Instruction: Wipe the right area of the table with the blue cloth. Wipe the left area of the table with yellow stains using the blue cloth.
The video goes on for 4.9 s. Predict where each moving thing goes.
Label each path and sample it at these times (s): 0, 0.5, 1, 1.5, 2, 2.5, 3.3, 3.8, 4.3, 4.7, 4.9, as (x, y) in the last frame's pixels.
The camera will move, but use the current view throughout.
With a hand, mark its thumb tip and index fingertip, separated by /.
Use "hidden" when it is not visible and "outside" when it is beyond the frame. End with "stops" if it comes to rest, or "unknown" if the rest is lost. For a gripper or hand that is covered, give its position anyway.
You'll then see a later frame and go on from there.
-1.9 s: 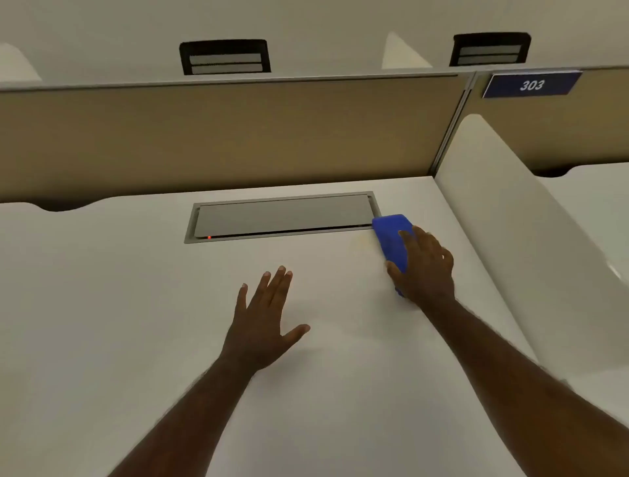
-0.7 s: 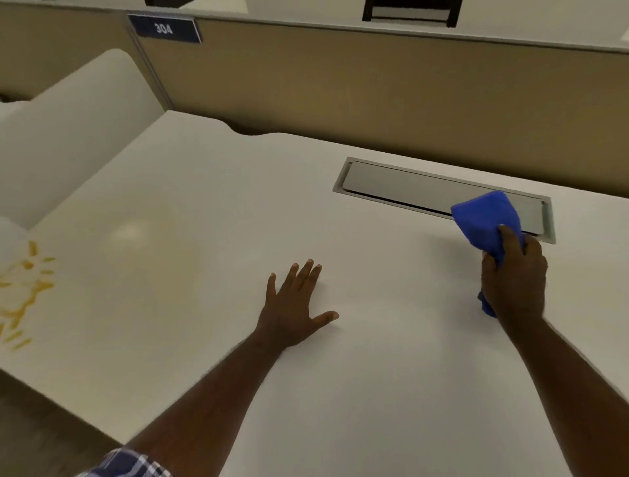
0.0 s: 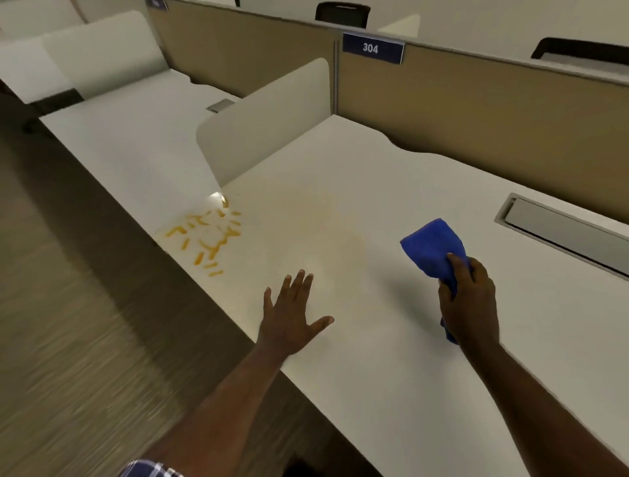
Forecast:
blue cloth: (440, 262) (301, 249) (262, 277) (255, 279) (267, 279) (279, 280) (252, 315) (245, 323) (238, 299) (249, 288) (253, 301)
left hand: (327, 313)/(303, 272) (233, 315)/(210, 282) (232, 325)/(202, 295) (227, 335)/(193, 307) (204, 357)/(176, 323) (193, 372)/(170, 334) (231, 341)/(203, 300) (232, 346)/(204, 294) (232, 346)/(204, 295) (230, 343)/(202, 293) (228, 341)/(200, 292)
right hand: (440, 284)/(449, 257) (309, 267)/(310, 242) (252, 294)/(253, 269) (252, 293)/(252, 266) (254, 288)/(261, 263) (270, 281)/(272, 257) (237, 327)/(235, 299) (232, 337)/(231, 308) (222, 307)/(223, 282) (233, 292)/(237, 268) (246, 309)/(243, 284)

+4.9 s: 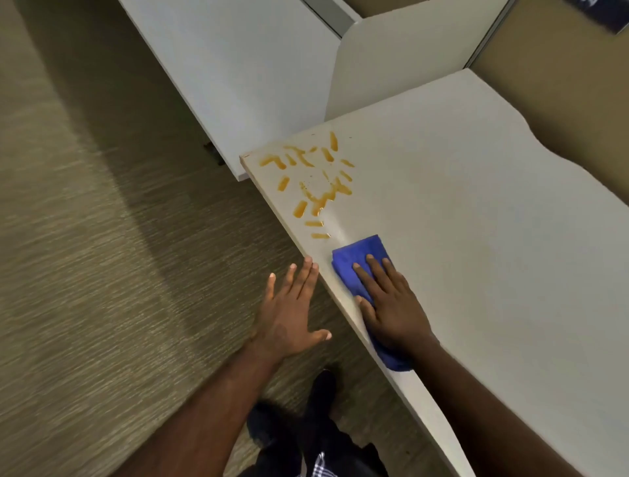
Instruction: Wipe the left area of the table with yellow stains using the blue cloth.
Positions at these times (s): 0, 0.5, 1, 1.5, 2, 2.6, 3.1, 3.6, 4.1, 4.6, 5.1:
blue cloth: (374, 291) (384, 269) (383, 220) (381, 181) (380, 179) (374, 146) (322, 155) (332, 158) (332, 161) (332, 189) (356, 185)
left hand: (332, 328)/(311, 260) (329, 325)/(311, 258) (321, 321)/(314, 262) (320, 276)/(288, 228) (321, 274)/(290, 230) (321, 274)/(290, 229) (323, 273)/(292, 226) stops
right hand: (362, 298)/(361, 265) (373, 265)/(378, 237) (371, 217)/(378, 195) (366, 177)/(372, 159) (367, 174)/(372, 156) (359, 143)/(364, 126) (305, 154)/(305, 135) (321, 154)/(321, 136) (315, 160)/(315, 140) (316, 188)/(318, 163) (338, 184)/(339, 163)

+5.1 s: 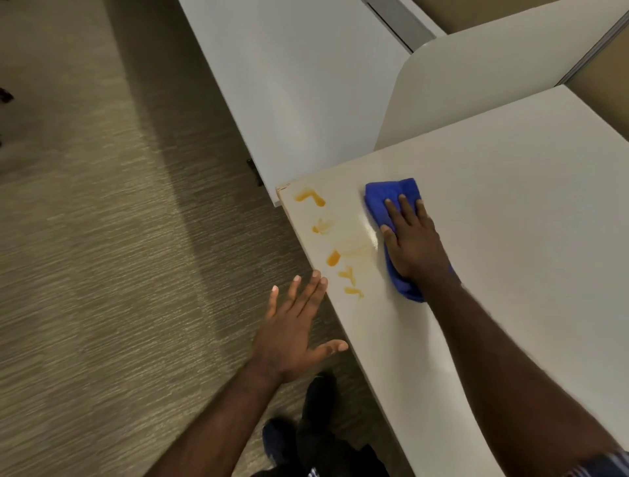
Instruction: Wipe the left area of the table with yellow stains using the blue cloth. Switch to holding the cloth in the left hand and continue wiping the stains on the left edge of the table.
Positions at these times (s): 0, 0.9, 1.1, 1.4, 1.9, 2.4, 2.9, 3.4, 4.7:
blue cloth: (403, 232) (343, 278) (338, 281) (335, 281) (324, 269) (342, 307) (337, 296) (338, 291) (303, 224)
left hand: (345, 342)/(322, 277) (391, 299)/(362, 255) (379, 311)/(355, 270) (367, 300)/(352, 265) (352, 282)/(323, 252) (360, 309)/(325, 280) (348, 291)/(312, 268) (342, 278)/(305, 258) (299, 210)/(276, 192)
right hand: (382, 229)/(386, 203) (421, 290)/(420, 265) (421, 301)/(435, 273) (413, 336)/(429, 276) stops

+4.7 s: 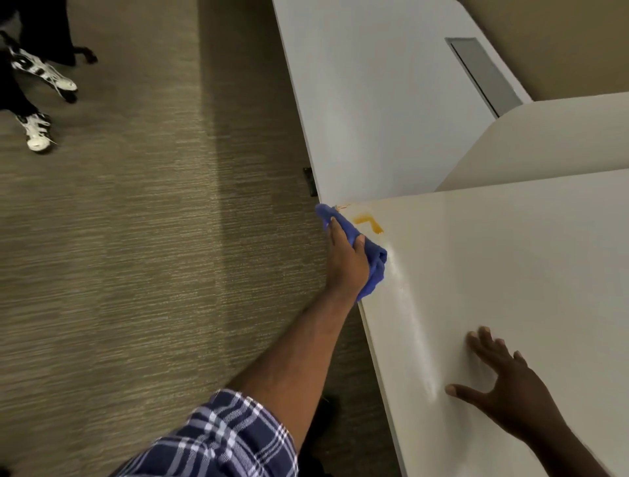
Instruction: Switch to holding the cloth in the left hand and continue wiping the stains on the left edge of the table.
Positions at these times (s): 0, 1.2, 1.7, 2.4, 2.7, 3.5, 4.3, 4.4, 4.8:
blue cloth: (358, 248) (350, 235) (352, 233) (354, 221) (348, 229) (359, 223) (357, 246) (355, 231) (354, 221)
left hand: (359, 234)/(338, 211) (360, 232)/(334, 209) (359, 214)/(355, 198) (372, 213)/(376, 192) (358, 216)/(353, 195) (360, 194)/(370, 196) (358, 228)/(339, 206) (355, 214)/(344, 194) (377, 207)/(378, 191)
right hand: (446, 389)/(471, 330) (424, 295)/(445, 273) stops

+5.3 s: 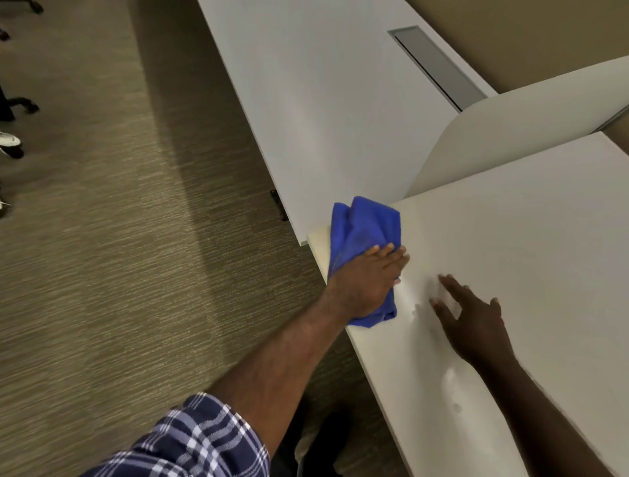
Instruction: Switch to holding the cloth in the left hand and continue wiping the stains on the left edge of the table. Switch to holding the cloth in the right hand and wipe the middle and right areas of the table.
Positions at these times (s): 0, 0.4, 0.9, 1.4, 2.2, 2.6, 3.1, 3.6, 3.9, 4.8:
blue cloth: (365, 256) (381, 274) (394, 278) (382, 248) (404, 281) (435, 334) (407, 371) (408, 368) (397, 376) outside
left hand: (395, 277)/(405, 254) (372, 275)/(377, 247) (326, 275)/(311, 240) (317, 274)/(306, 233) (322, 282)/(308, 243) (325, 299)/(313, 262) (340, 321)/(344, 277) (371, 377)/(407, 333) (353, 367)/(394, 345) outside
right hand: (434, 299)/(441, 275) (394, 260)/(400, 242) (369, 271)/(385, 240) (353, 236)/(369, 208) (383, 267)/(402, 241) (408, 318)/(436, 292) (373, 366)/(390, 323) (368, 403)/(426, 367) (369, 410)/(416, 377) outside

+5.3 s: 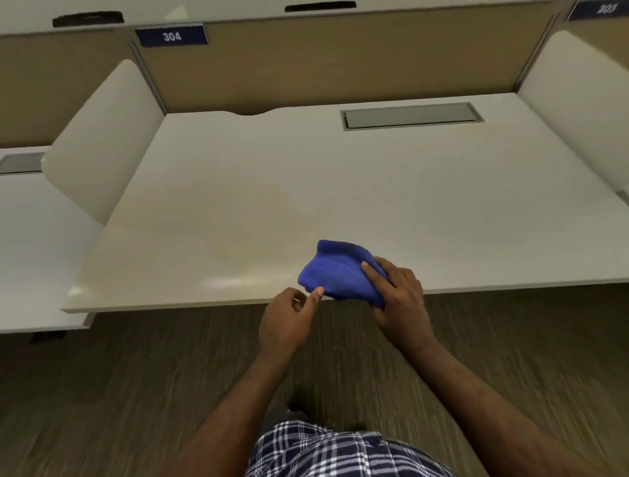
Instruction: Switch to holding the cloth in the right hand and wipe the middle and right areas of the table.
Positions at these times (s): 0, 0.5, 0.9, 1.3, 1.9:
blue cloth: (344, 272) (401, 222) (442, 174) (483, 146) (514, 122)
left hand: (319, 290)/(309, 302) (389, 215)/(376, 216) (432, 165)/(418, 148) (476, 138)/(462, 120) (508, 112)/(495, 99)
right hand: (370, 299)/(368, 264) (422, 251)/(429, 216) (450, 205)/(463, 174) (486, 175)/(502, 149) (508, 149)/(526, 128)

